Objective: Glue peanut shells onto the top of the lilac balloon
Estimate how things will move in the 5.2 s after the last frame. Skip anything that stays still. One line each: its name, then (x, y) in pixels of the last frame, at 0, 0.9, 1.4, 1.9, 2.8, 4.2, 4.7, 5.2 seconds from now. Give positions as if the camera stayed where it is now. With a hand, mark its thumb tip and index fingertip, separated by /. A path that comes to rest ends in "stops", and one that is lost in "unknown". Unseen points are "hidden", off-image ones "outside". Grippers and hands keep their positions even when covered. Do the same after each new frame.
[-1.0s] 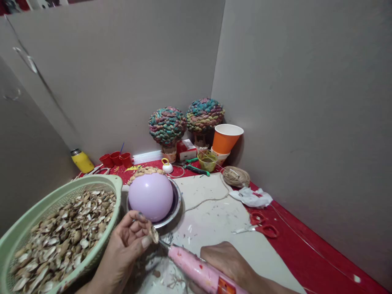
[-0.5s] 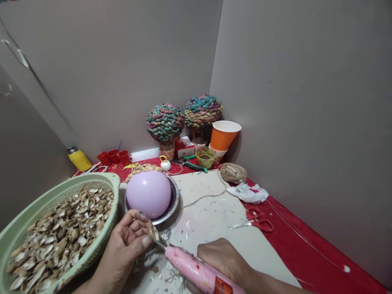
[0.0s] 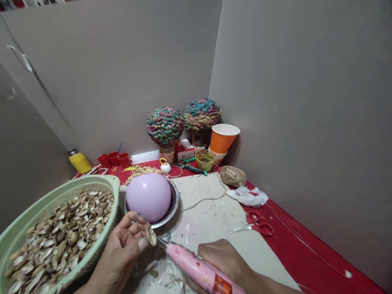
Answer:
pink hot glue gun: (199, 270) (201, 268) (211, 220) (196, 220) (203, 222) stops
peanut shell: (151, 236) (152, 238) (156, 276) (97, 281) (123, 186) hidden hidden hidden
left hand: (149, 235)/(143, 221) (149, 237)/(145, 221) (148, 288)/(147, 251) (83, 286)/(88, 240) (126, 190)/(129, 188) (138, 186)/(141, 190) (133, 190)/(141, 190) (135, 171)/(139, 166)
right hand: (189, 278)/(215, 285) (191, 273)/(213, 284) (207, 227)/(214, 230) (194, 219)/(188, 199) (148, 204)/(138, 164) (149, 207)/(140, 166) stops

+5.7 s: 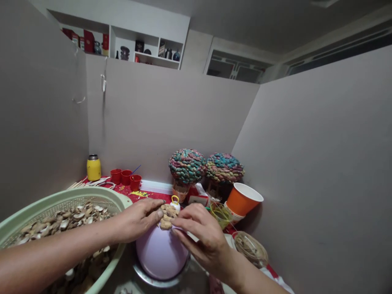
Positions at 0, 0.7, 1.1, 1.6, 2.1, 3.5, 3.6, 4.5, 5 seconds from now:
left hand: (164, 212)/(171, 207) (164, 216)/(167, 214) (163, 215)/(166, 212) (163, 215)/(166, 210) (165, 217)/(169, 207) (166, 222)/(167, 207) (165, 223)/(167, 206) (168, 229)/(168, 207) (167, 226)/(167, 205)
right hand: (177, 228)/(170, 225) (170, 232)/(167, 233) (170, 231)/(165, 231) (177, 237)/(167, 232) (183, 252)/(171, 243) (181, 234)/(173, 229) (185, 232)/(179, 224) (170, 231)/(171, 200) (173, 230)/(170, 201)

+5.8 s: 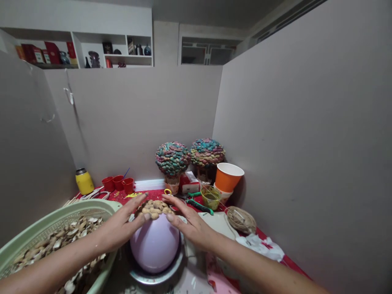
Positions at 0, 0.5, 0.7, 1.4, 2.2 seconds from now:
pink hot glue gun: (219, 277) (219, 277) (219, 277) (214, 273) (247, 229)
lilac balloon with a patch of shells: (154, 240) (147, 244) (147, 244) (147, 245) (153, 273)
metal bowl: (156, 265) (156, 265) (156, 265) (151, 264) outside
left hand: (149, 211)/(146, 194) outside outside/(162, 284) (128, 291)/(150, 285) outside
right hand: (167, 215)/(162, 197) (173, 216)/(166, 198) (202, 255)/(193, 229) outside/(215, 272) (233, 247)/(227, 252)

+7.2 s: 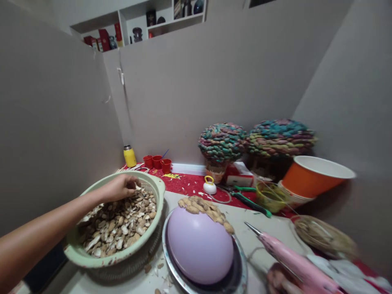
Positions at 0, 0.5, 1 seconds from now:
peanut shell: (137, 187) (151, 193) hidden
left hand: (142, 193)/(141, 191) (154, 193)/(154, 195) (201, 209)/(208, 214)

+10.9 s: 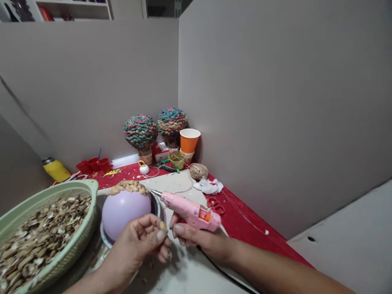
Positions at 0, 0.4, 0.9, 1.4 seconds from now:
pink hot glue gun: (189, 212) (180, 211) (181, 219) (185, 227)
peanut shell: (163, 227) (161, 233) (165, 242) (165, 240)
left hand: (169, 231)/(165, 236) (167, 239)/(166, 242) (171, 250)/(166, 253) (165, 244)/(163, 238)
right hand: (174, 228)/(171, 230) (165, 228)/(168, 232) (165, 244)/(169, 245) (167, 243)/(177, 247)

